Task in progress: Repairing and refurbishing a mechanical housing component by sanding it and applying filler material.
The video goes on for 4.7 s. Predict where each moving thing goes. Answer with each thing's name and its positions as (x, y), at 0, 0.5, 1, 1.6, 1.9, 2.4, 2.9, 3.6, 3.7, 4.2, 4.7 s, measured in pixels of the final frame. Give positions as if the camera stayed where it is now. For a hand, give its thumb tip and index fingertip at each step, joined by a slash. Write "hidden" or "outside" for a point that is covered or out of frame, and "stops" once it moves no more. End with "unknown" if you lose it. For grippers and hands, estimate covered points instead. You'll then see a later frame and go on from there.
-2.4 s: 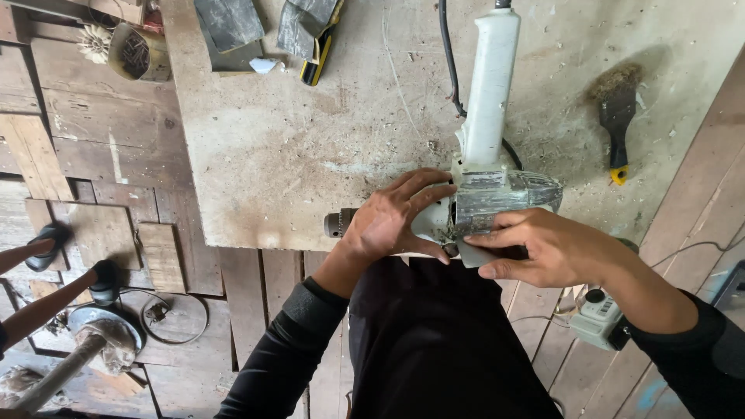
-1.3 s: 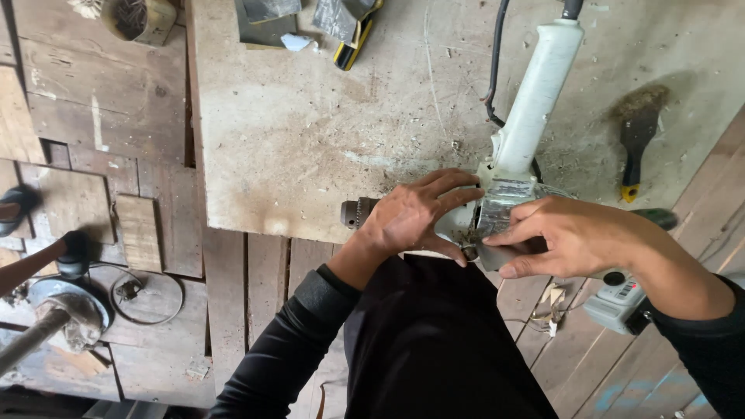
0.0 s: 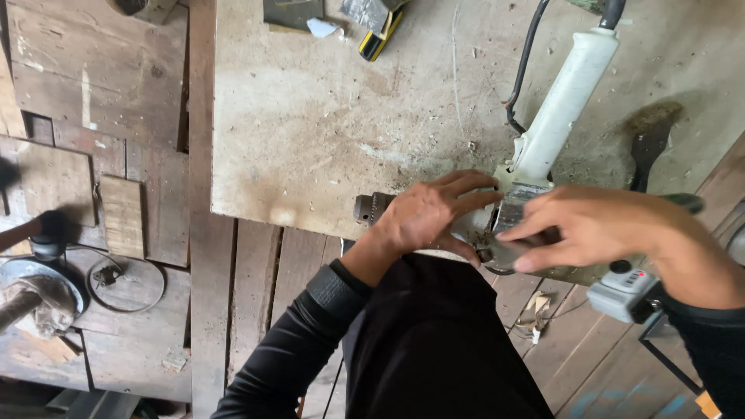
putty knife with dark green handle: (588, 227) (584, 266) (557, 284) (587, 290) (582, 270) (608, 258) (609, 261) (602, 256) (611, 253) (649, 293) (600, 301)
electric drill with white handle: (520, 197) (514, 209) (515, 208) (517, 205) (521, 200) (529, 196) (533, 195) (537, 192) (537, 193) (542, 191) (533, 194)
left hand: (473, 265)/(501, 193) (470, 247)/(497, 201) (468, 234)/(497, 194) (456, 257)/(499, 191) (461, 255)/(500, 189) (453, 257)/(509, 184) (458, 263)/(512, 185) (459, 260)/(515, 181) (458, 258)/(515, 184) (485, 233)/(522, 183) (465, 243)/(516, 184)
right hand: (521, 276)/(500, 245) (533, 292)/(513, 255) (504, 292)/(497, 257) (508, 262)/(502, 258) (514, 251)/(501, 248) (536, 247)/(546, 258) (535, 248)/(548, 256) (532, 252)/(542, 255) (535, 246)/(546, 248) (554, 256)/(546, 231) (548, 279)/(546, 254)

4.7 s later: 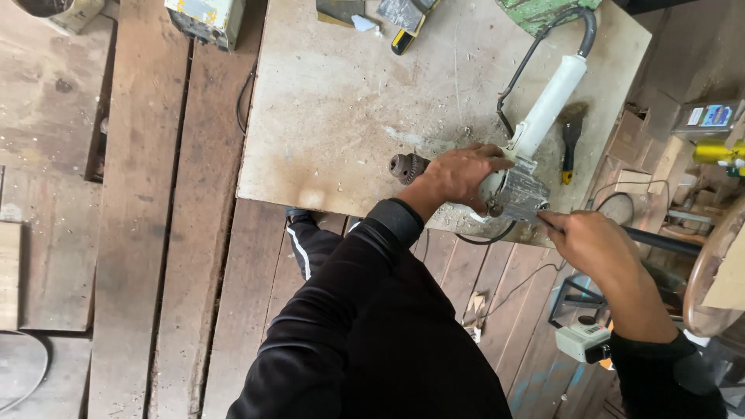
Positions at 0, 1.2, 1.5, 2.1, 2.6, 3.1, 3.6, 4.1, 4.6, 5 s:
putty knife with dark green handle: (588, 236) (547, 228) (536, 232) (528, 234) (530, 235) (488, 195) (541, 199) (547, 191) (539, 142) (539, 145)
left hand: (479, 218)/(512, 166) (477, 217)/(481, 213) (496, 212)/(506, 188) (490, 182)/(476, 182) (482, 173)/(469, 174) (475, 178)/(477, 145) (482, 183)/(477, 154) (480, 181)/(471, 153) (477, 174)/(473, 148) (486, 169)/(475, 144)
right hand: (549, 231)/(539, 216) (521, 235)/(526, 194) (509, 244)/(513, 194) (505, 245)/(515, 200) (507, 245)/(521, 201) (469, 179)/(477, 147) (521, 200)/(545, 154) (525, 186)/(555, 148) (521, 141)/(504, 129) (524, 160)/(496, 142)

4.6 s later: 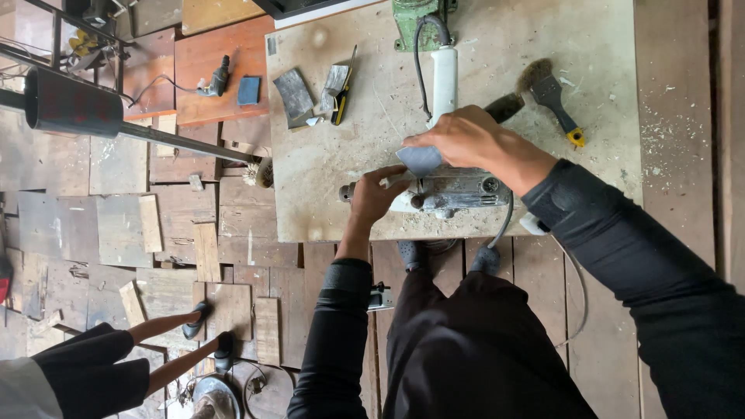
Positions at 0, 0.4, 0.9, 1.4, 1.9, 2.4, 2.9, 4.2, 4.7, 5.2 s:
putty knife with dark green handle: (461, 134) (461, 137) (465, 120) (458, 116) (430, 133) (438, 115) (447, 118) (440, 117) (445, 131) (442, 116)
left hand: (408, 184)/(403, 167) (399, 177)/(397, 163) (416, 181)/(409, 167) (405, 196)/(403, 171) (403, 197)/(401, 172) (401, 198)/(398, 174) (401, 199)/(398, 175) (399, 172)/(396, 164) stops
right hand: (443, 142)/(407, 142) (453, 155)/(412, 154) (441, 141)/(435, 147) (441, 160)/(436, 167) (432, 175)/(434, 166) (430, 155)/(435, 159) (424, 168)/(426, 151) (419, 167)/(415, 149) (425, 174)/(431, 159) (421, 172)/(420, 151)

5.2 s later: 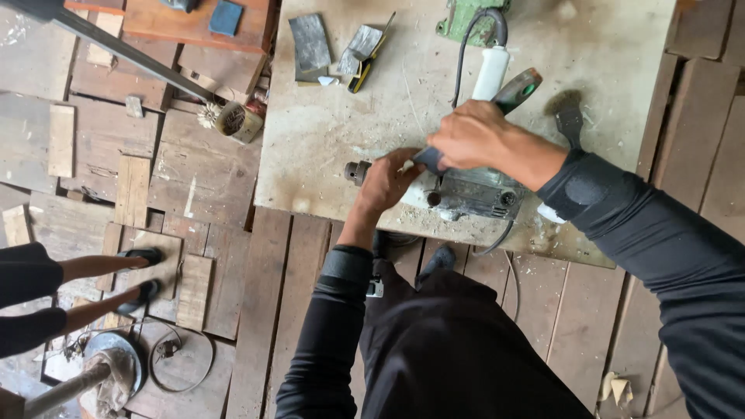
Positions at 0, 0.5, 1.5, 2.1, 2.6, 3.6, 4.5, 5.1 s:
putty knife with dark green handle: (481, 119) (478, 124) (475, 130) (490, 90) (483, 136) (451, 146) (414, 159) (405, 168)
left hand: (422, 167)/(423, 150) (418, 168)/(417, 154) (424, 161)/(421, 152) (454, 144)/(449, 154) (439, 177)/(434, 150) (436, 168)/(434, 149) (430, 171)/(430, 164) (412, 175)/(418, 166)
right hand: (443, 170)/(447, 148) (441, 171)/(445, 150) (440, 182)/(444, 148) (478, 132)/(474, 125) (466, 156)/(474, 147) (447, 162)/(450, 158) (423, 173)/(431, 164) (417, 185)/(409, 173)

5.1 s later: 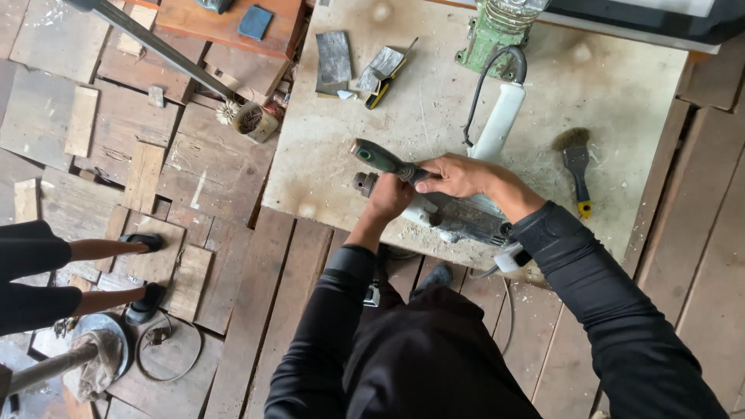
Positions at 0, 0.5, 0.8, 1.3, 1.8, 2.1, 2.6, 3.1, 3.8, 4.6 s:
putty knife with dark green handle: (407, 172) (409, 189) (407, 179) (410, 171) (412, 170) (438, 134) (450, 126) (472, 124) (497, 114) (490, 108)
electric drill with white handle: (467, 192) (471, 195) (469, 196) (470, 194) (473, 192) (467, 188) (454, 186) (463, 179) (459, 170) (461, 167)
left hand: (414, 180)/(421, 172) (406, 185)/(400, 176) (402, 179)/(398, 176) (405, 177)/(404, 174) (404, 178)/(405, 176) (409, 179)/(408, 161) (417, 215)/(414, 157) (439, 215)/(437, 160) (442, 211)/(439, 160) (445, 209)/(442, 162)
right hand: (418, 191)/(411, 179) (417, 203)/(416, 196) (416, 197)/(410, 190) (419, 189)/(417, 185) (421, 184)/(427, 184) (439, 153)/(446, 148) (445, 145)/(457, 141) (461, 146)/(479, 134) (482, 138)/(497, 128) (474, 135)/(495, 121)

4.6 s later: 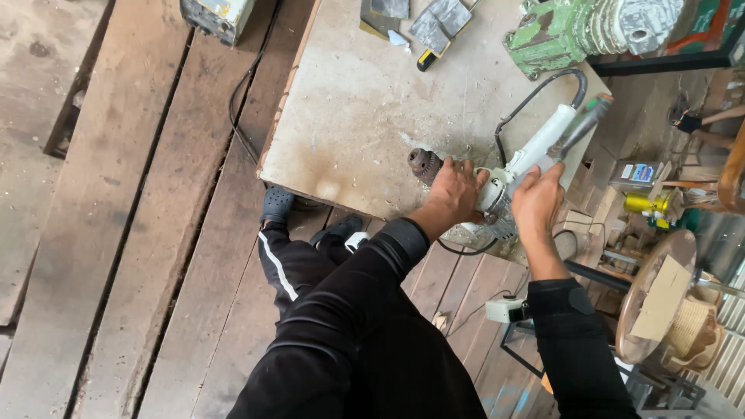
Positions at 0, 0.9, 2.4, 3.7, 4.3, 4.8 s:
putty knife with dark green handle: (558, 152) (563, 157) (532, 169) (539, 202) (527, 245) (522, 249)
electric drill with white handle: (504, 189) (509, 187) (506, 191) (501, 199) (493, 197) (485, 189)
left hand: (483, 226)/(480, 173) (490, 227)/(482, 174) (481, 226)/(478, 176) (476, 232)/(472, 174) (480, 216)/(455, 170) (482, 213)/(487, 160)
right hand: (533, 169)/(553, 163) (539, 172)/(558, 165) (516, 185)/(528, 181) (518, 211)/(525, 205) (506, 240)/(516, 235) (506, 246)/(524, 240)

